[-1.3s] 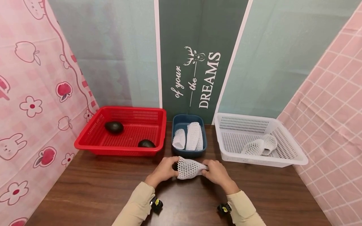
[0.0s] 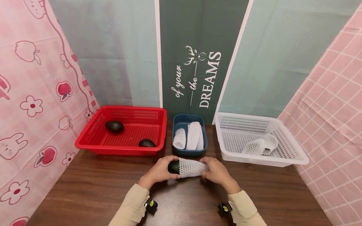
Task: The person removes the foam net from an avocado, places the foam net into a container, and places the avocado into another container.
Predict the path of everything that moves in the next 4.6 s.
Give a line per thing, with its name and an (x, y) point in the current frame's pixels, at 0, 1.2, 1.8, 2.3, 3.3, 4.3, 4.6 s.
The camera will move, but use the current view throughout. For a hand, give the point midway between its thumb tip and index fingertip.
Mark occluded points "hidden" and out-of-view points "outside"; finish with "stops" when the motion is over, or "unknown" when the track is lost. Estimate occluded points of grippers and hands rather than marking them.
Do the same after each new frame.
dark green avocado: (179, 168) (172, 168) (168, 169) (163, 167) (154, 164) (149, 151) (147, 147)
white foam net sleeve: (192, 168) (198, 167) (201, 167) (199, 157) (187, 131) stops
left hand: (182, 170) (175, 172) (171, 172) (166, 170) (158, 167) (151, 154) (150, 149)
right hand: (205, 169) (210, 169) (213, 169) (209, 156) (198, 130) (195, 138) (187, 140)

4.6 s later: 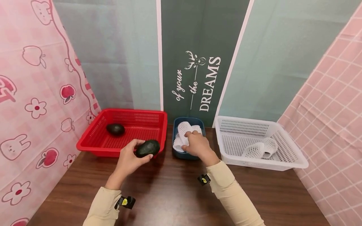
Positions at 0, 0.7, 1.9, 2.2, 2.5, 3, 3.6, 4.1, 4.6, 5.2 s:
white foam net sleeve: (253, 151) (253, 151) (253, 151) (253, 151) (253, 151) (253, 151) (253, 151) (253, 151) (252, 149) (259, 145)
left hand: (150, 151) (147, 140) (167, 146) (173, 148) (178, 149) (187, 153) (195, 156) (200, 157) (206, 162) (209, 170)
right hand: (187, 143) (172, 145) (191, 148) (198, 148) (206, 146) (222, 145) (238, 146) (248, 148) (254, 149) (252, 152)

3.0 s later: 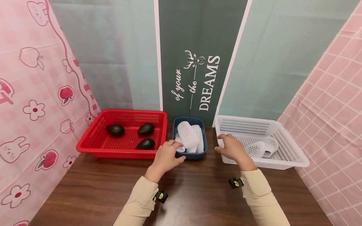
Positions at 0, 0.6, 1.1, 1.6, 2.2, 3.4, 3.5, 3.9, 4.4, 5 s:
dark green avocado: (255, 150) (255, 150) hidden hidden hidden (252, 141) (252, 141) (251, 142) (245, 142) (236, 138)
white foam net sleeve: (255, 150) (255, 150) (255, 150) (251, 149) (259, 145) (254, 137) (254, 137) (253, 138) (246, 138) (239, 135)
left hand: (187, 153) (195, 156) (200, 157) (206, 162) (209, 170) (209, 165) (210, 163) (210, 163) (205, 161) (194, 161)
right hand: (222, 145) (238, 145) (248, 147) (254, 148) (252, 151) (250, 137) (251, 136) (251, 137) (246, 137) (240, 135)

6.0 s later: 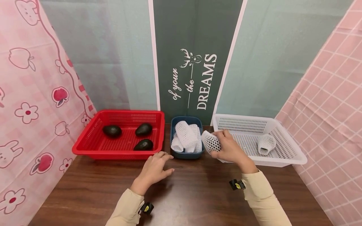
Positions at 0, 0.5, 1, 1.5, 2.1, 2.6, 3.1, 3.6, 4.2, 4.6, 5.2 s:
dark green avocado: (213, 144) (204, 150) (195, 157) (189, 162) (184, 165) (183, 166) (185, 164) stops
white foam net sleeve: (211, 143) (202, 149) (193, 156) (186, 162) (181, 165) (181, 165) (183, 164) stops
left hand: (176, 166) (171, 168) (165, 170) (159, 172) (155, 173) (156, 173) (154, 169) (153, 172) (168, 166) (171, 163) (175, 166)
right hand: (216, 145) (206, 151) (197, 159) (191, 165) (186, 168) (187, 168) (190, 163) (196, 167) (201, 167) stops

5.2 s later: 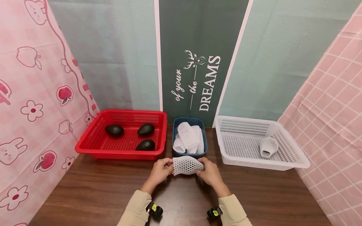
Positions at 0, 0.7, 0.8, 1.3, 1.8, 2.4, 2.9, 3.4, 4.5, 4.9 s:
dark green avocado: (188, 166) (187, 167) (187, 167) (186, 167) (184, 167) (182, 168) (180, 170) (180, 171) (178, 170) (172, 170)
white foam net sleeve: (187, 166) (188, 167) (188, 167) (188, 167) (189, 167) (190, 168) (192, 170) (191, 170) (189, 172) (194, 171)
left hand: (177, 167) (183, 171) (183, 172) (183, 172) (182, 170) (181, 170) (180, 173) (180, 173) (182, 173) (175, 171)
right hand: (201, 168) (202, 170) (202, 170) (202, 171) (205, 171) (208, 172) (209, 173) (208, 172) (199, 174) (205, 172)

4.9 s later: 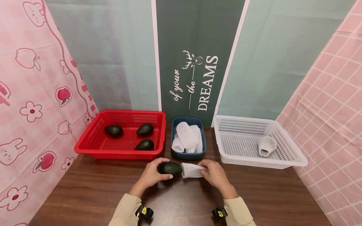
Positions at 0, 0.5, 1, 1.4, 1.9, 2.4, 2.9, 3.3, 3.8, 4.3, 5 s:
dark green avocado: (170, 169) (168, 169) (163, 168) (155, 169) (149, 168) (143, 167) (141, 167) (141, 168) (141, 166) (141, 163) (139, 156)
white foam net sleeve: (193, 170) (195, 170) (195, 164) (197, 156) (191, 141) (188, 130) (193, 131) stops
left hand: (174, 171) (171, 170) (165, 170) (157, 171) (151, 171) (145, 169) (144, 170) (143, 169) (142, 168) (142, 163) (140, 157)
right hand: (204, 171) (207, 171) (206, 165) (206, 155) (201, 139) (200, 129) (204, 130) (207, 130) (207, 133) (200, 137) (187, 147)

